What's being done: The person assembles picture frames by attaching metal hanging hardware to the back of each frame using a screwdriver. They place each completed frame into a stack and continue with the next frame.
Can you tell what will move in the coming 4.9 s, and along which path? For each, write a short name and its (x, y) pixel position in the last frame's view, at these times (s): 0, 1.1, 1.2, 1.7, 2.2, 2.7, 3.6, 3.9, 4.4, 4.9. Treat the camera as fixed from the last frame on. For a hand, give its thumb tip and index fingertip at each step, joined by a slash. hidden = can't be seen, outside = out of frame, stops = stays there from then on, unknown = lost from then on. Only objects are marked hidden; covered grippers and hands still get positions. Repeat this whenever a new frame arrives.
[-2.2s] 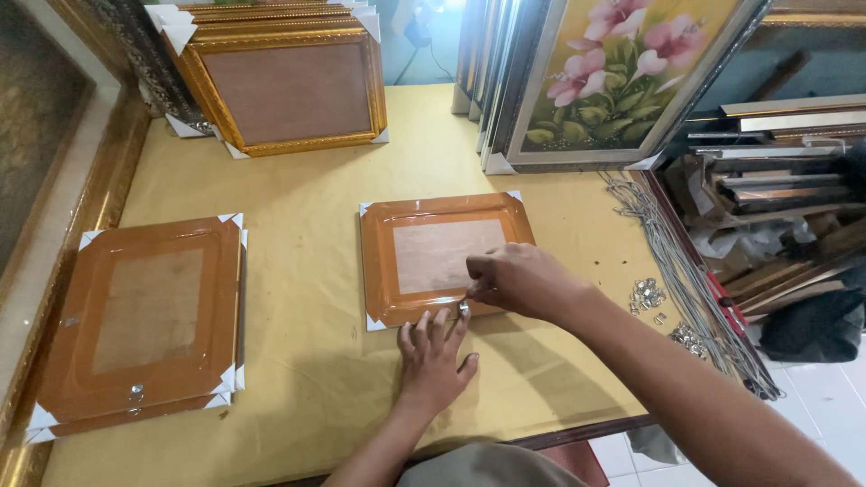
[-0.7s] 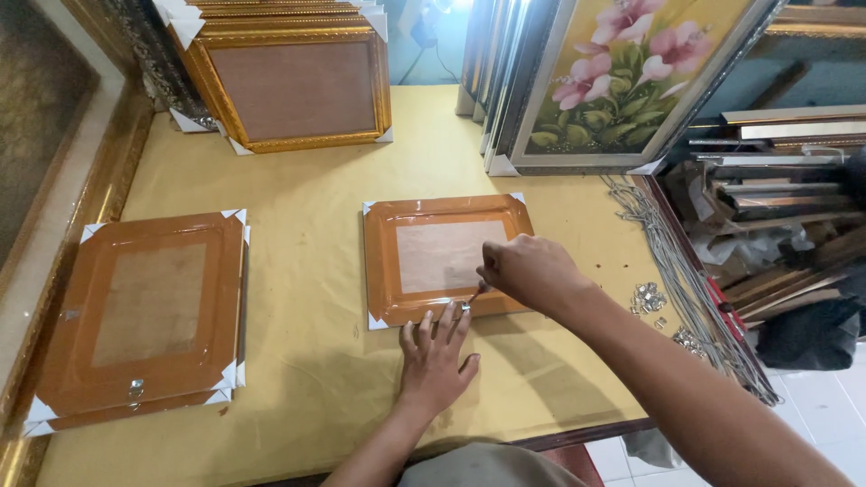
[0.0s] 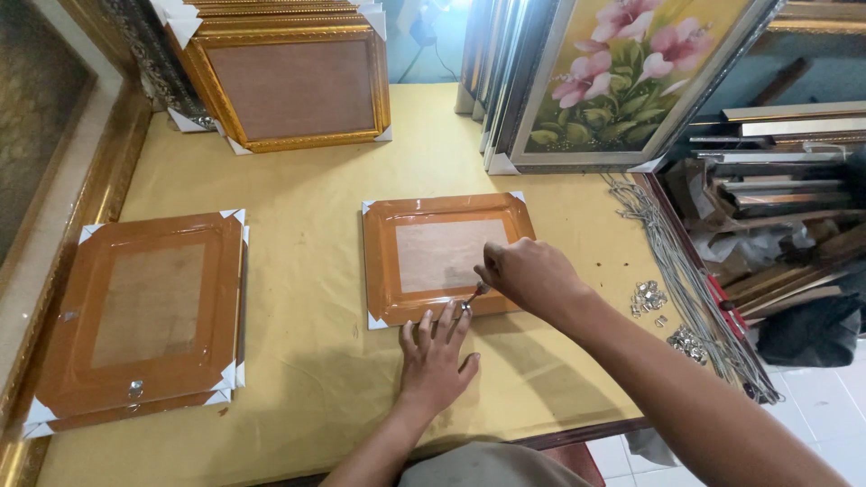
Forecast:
right hand: (481, 267)/(504, 267) (473, 283)/(477, 286) (477, 280)/(459, 262) (489, 271)/(484, 280) (475, 280)/(489, 280) (458, 271)/(498, 287) (482, 251)/(505, 252) (520, 266)/(506, 284) (482, 250)/(489, 246) (520, 276)/(470, 237)

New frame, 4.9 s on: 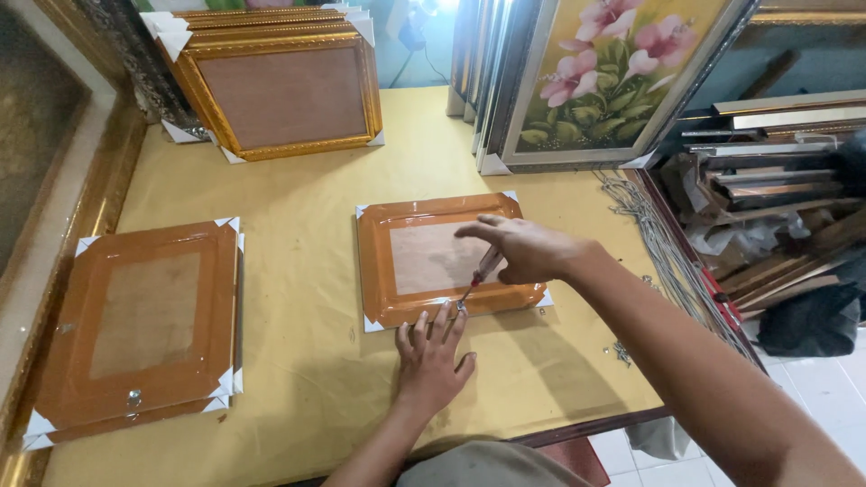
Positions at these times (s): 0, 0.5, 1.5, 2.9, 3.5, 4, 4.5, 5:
screwdriver with red collar: (478, 279) (477, 277) (478, 280) (484, 283) (500, 348) (495, 342) stops
small metal hanger: (460, 307) (460, 307) (460, 307) (456, 304) (458, 308) (460, 308) (492, 292) (653, 333)
left hand: (472, 355)/(462, 313) (470, 355)/(461, 313) (472, 355)/(460, 312) (461, 312)/(461, 303) (457, 300)/(458, 304) (439, 296)/(437, 298) (437, 312)/(440, 310) (451, 320)/(452, 321)
right hand: (510, 274)/(459, 238) (493, 260)/(495, 246) (512, 260)/(500, 276) (514, 267)/(495, 269) (528, 353)/(531, 338) (462, 302)/(464, 287) (488, 290)/(491, 292) (659, 334)/(651, 332)

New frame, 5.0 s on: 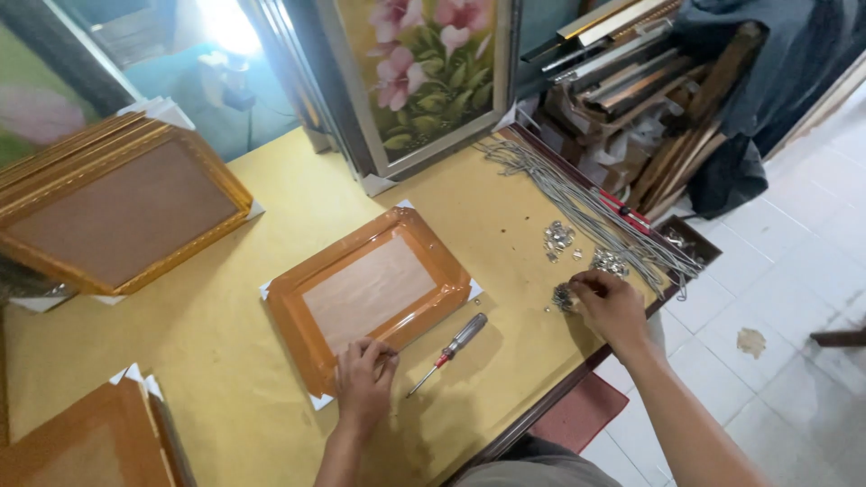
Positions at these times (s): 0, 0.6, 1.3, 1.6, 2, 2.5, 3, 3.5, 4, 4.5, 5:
gold picture frame with pinkish backing: (368, 294) (368, 294) (368, 294) (368, 294) (368, 294) (371, 290) (341, 293) (136, 253) (102, 248) (114, 242) (70, 218)
small metal hanger: (571, 285) (581, 239) (613, 258) hidden hidden hidden hidden hidden hidden hidden hidden
left hand: (393, 358)/(395, 358) (448, 332)/(445, 330) (562, 299)/(566, 296) (554, 311)/(544, 292) (543, 299)/(539, 286) (328, 367)/(295, 370) (265, 409)/(259, 374) (182, 355)/(155, 342) (3, 313)/outside outside outside
right hand: (577, 284)/(571, 284) (584, 241)/(578, 239) (614, 265)/(605, 263) (593, 279)/(578, 269) (560, 281)/(548, 271) (470, 268)/(464, 254) (445, 286)/(428, 272) (215, 196)/(217, 194) (200, 217)/(199, 202) (226, 177)/(224, 197) (129, 150)/(160, 131)

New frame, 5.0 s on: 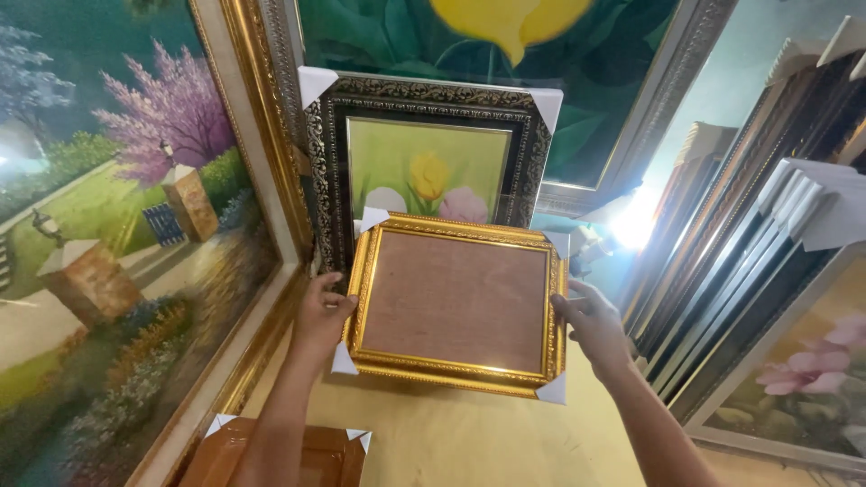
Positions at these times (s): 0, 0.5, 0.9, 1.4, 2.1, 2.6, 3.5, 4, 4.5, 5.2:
picture frame with tan backing: (298, 457) (298, 457) (298, 457) outside outside outside outside stops
left hand: (355, 299)/(335, 275) (394, 329)/(364, 301) (328, 457)/(308, 420) outside outside outside outside outside outside outside
right hand: (550, 293)/(565, 284) (533, 315)/(559, 301) (507, 415)/(514, 402) outside outside outside outside outside outside outside

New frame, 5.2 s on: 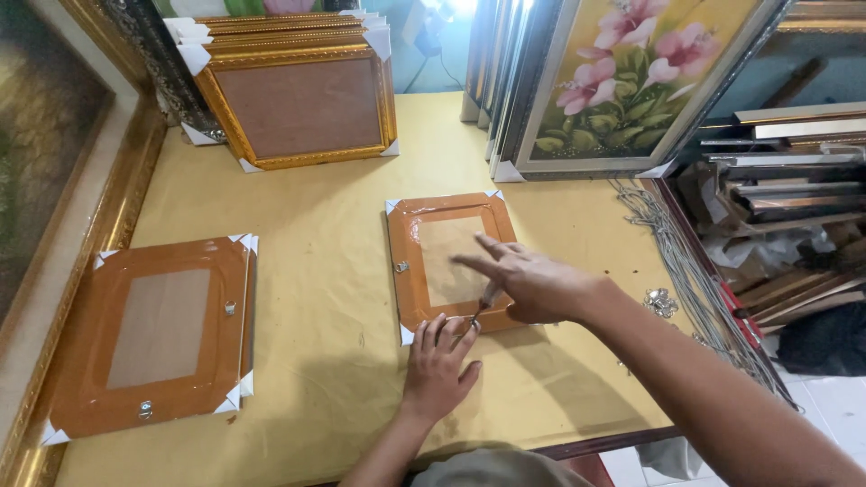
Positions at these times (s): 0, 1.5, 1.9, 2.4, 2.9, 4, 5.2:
left hand: (479, 360)/(477, 328) (470, 353)/(470, 328) (467, 329)/(463, 318) stops
right hand: (519, 306)/(451, 257) (522, 305)/(472, 257) (507, 286)/(502, 260) (489, 287)/(512, 243) (526, 288)/(510, 292) (507, 279)/(514, 276) (520, 297)/(503, 304)

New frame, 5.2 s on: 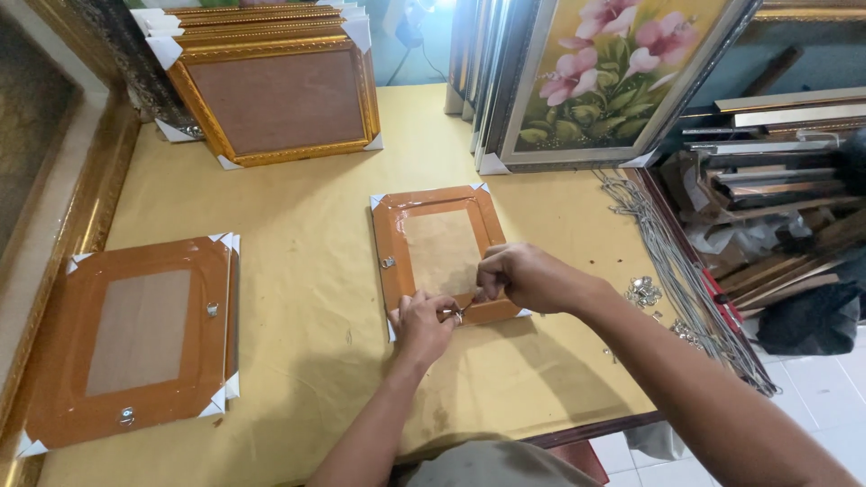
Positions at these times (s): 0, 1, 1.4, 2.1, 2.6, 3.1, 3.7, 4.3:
screwdriver with red collar: (480, 296) (484, 300) (485, 300) (565, 297) (564, 305) stops
small metal hanger: (457, 315) (459, 317) (458, 315) (459, 316) (508, 314) (519, 323) (583, 355) (699, 309)
left hand: (458, 322)/(458, 312) (459, 323)/(458, 313) (459, 323)/(458, 313) (462, 322)/(459, 315) (509, 320)/(505, 315) (512, 331)/(511, 328) (576, 358)/(573, 359) (691, 310)/(688, 310)
right hand: (510, 290)/(493, 297) (478, 299)/(496, 260) (515, 293)/(505, 296) (570, 328)/(589, 333) (542, 318)/(516, 313) (547, 336)/(531, 321) (641, 353)/(643, 335) (679, 360)/(668, 359)

